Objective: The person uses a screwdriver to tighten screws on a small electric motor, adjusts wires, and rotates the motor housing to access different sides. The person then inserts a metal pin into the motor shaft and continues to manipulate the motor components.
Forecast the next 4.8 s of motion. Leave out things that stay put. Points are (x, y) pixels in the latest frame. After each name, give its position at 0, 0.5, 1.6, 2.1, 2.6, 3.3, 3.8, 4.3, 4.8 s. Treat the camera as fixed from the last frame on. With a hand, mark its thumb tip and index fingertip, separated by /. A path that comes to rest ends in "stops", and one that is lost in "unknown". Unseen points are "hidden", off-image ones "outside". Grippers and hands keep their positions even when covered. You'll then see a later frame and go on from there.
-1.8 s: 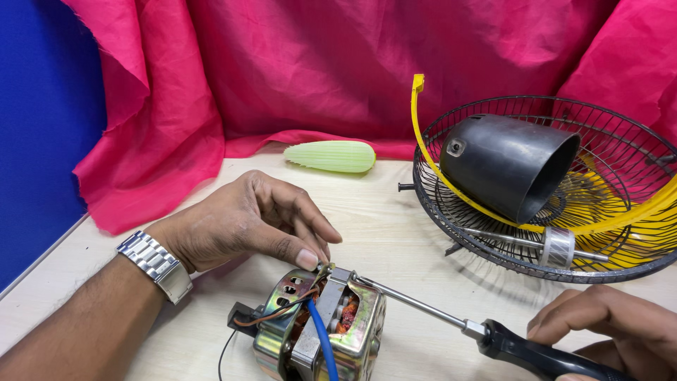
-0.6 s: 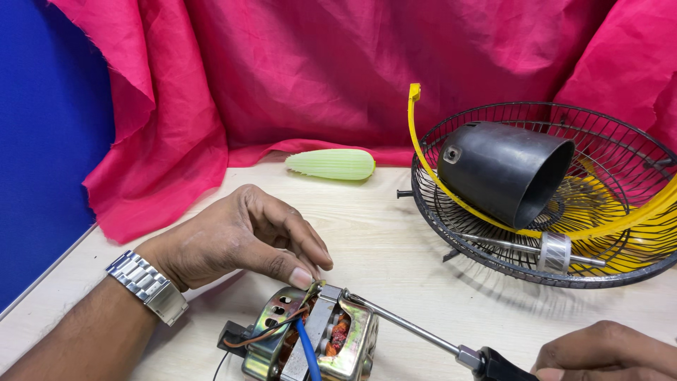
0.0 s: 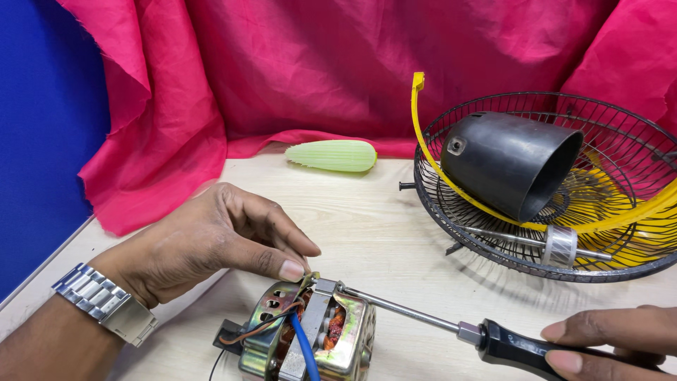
small metal electric motor with wires: (307, 336) (303, 339) (300, 341) (300, 340) (300, 340) (296, 344) (299, 345) (300, 348) (296, 351)
black-handled screwdriver: (491, 341) (485, 346) (485, 345) (485, 349) stops
left hand: (292, 271)/(308, 252) (293, 278)/(310, 265) (289, 286)/(291, 284) (282, 287)/(281, 288) (285, 293)/(292, 291) (276, 296)/(282, 296) (272, 292)/(285, 284) (280, 288)/(283, 293) (261, 333)/(288, 311)
right hand: (566, 359)/(564, 334) (557, 360)/(561, 341) (558, 355)/(563, 344) (572, 369)/(571, 346) (564, 365)/(564, 344) outside/(555, 366) outside/(543, 364) outside/(543, 364) outside/(552, 367)

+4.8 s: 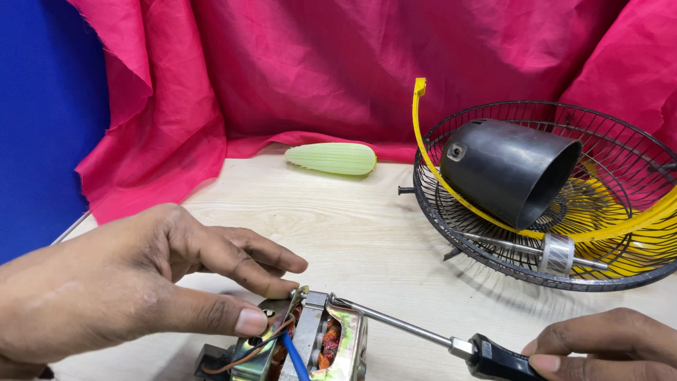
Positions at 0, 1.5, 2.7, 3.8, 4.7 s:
small metal electric motor with wires: (300, 344) (307, 344) (314, 338) (311, 338) (308, 338)
black-handled screwdriver: (481, 356) (478, 319) (480, 298) (473, 306) (472, 302)
left hand: (267, 325)/(292, 305) outside/(274, 299) (284, 370)/(283, 291) (287, 283)/(285, 288) (276, 283)/(279, 290)
right hand: outside/(548, 371) (563, 312)/(535, 300) (564, 269)/(552, 300) (546, 312)/(536, 292) (548, 331)/(546, 282)

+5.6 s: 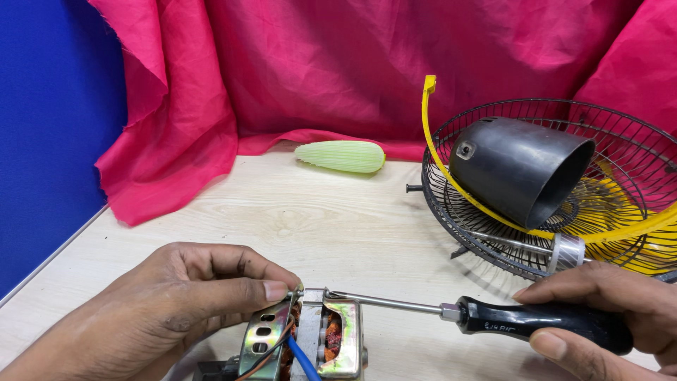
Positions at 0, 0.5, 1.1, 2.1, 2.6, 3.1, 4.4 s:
black-handled screwdriver: (470, 315) (474, 313) (473, 313) (473, 303) (474, 299) (477, 300) (465, 286)
left hand: (279, 293)/(284, 290) (282, 288)/(284, 294) (281, 291)/(281, 291) (283, 290)/(284, 292) (284, 295)/(284, 296) (286, 298)/(285, 296) (287, 296)/(294, 305)
right hand: (546, 339)/(540, 297) (559, 315)/(547, 288) (567, 333)/(559, 289) (594, 279)/(568, 297) (586, 295)/(565, 272) (602, 271)/(570, 269) (592, 286)/(549, 251)

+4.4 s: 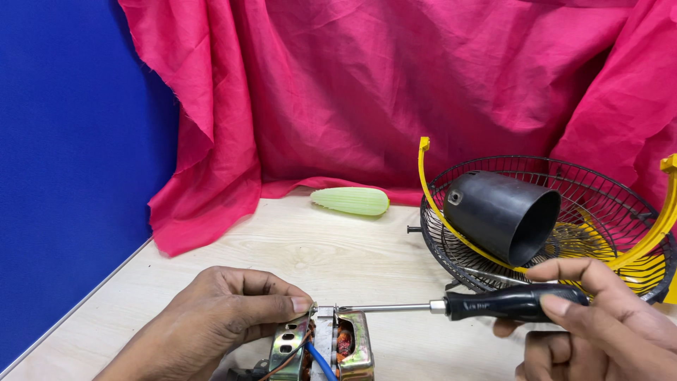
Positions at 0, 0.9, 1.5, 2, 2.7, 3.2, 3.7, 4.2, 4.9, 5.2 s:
left hand: (301, 303)/(306, 313) (307, 303)/(310, 310) (299, 298)/(306, 305) (298, 305)/(301, 306) (292, 305)/(296, 306) stops
right hand: (561, 304)/(529, 276) (562, 284)/(528, 297) (565, 288)/(544, 315) (590, 299)/(556, 284) (574, 317)/(540, 286) (571, 289)/(521, 299) (579, 300)/(552, 294) (588, 286)/(522, 292) (571, 291)/(533, 293) (580, 295)/(557, 281)

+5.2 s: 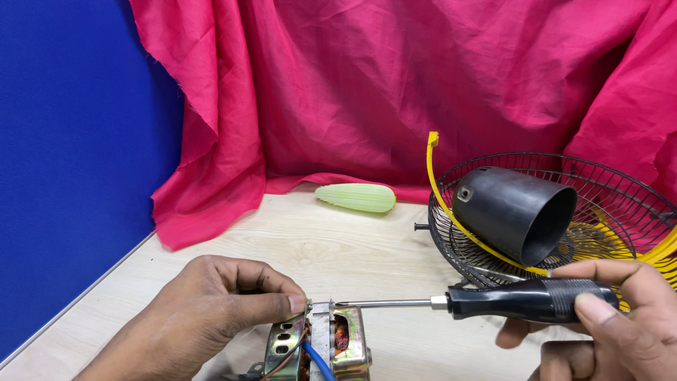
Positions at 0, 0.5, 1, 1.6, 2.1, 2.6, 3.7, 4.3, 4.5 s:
black-handled screwdriver: (457, 303) (457, 308) (460, 316) (459, 308) (448, 315) (431, 321) (476, 320) (469, 323) (469, 324)
left hand: (295, 308)/(297, 308) (294, 312)/(297, 310) (295, 313)/(297, 313) (297, 312)/(300, 310) (299, 309)/(301, 310) (301, 316)/(306, 321) (300, 313)/(305, 313) stops
right hand: (594, 300)/(570, 285) (592, 295)/(539, 279) (600, 293)/(575, 307) (596, 332)/(586, 275) (581, 310)/(549, 306) (533, 336)/(512, 305) (548, 349)/(540, 307) (543, 354)/(529, 313) (547, 344)/(530, 304)

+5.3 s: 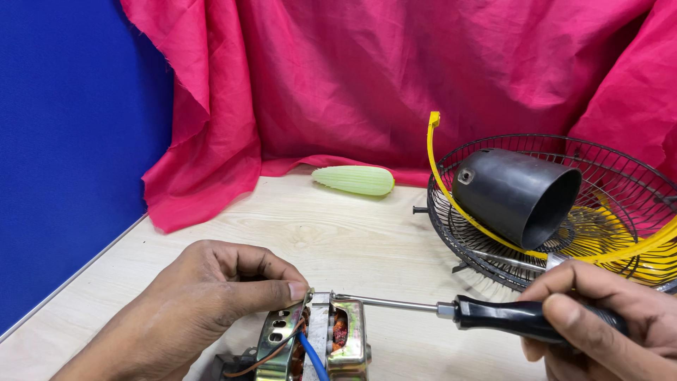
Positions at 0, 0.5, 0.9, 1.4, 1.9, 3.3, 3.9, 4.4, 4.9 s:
black-handled screwdriver: (465, 312) (469, 309) (471, 312) (460, 319) (462, 321) (465, 319) (459, 314) (462, 321) (460, 297)
right hand: (562, 306)/(550, 305) (555, 339)/(560, 286) (557, 324)/(563, 307) (539, 339)/(538, 291) (550, 312)/(531, 311) (561, 325)/(548, 306) (544, 327)/(533, 299) (563, 281)/(539, 310) (564, 275)/(544, 311)

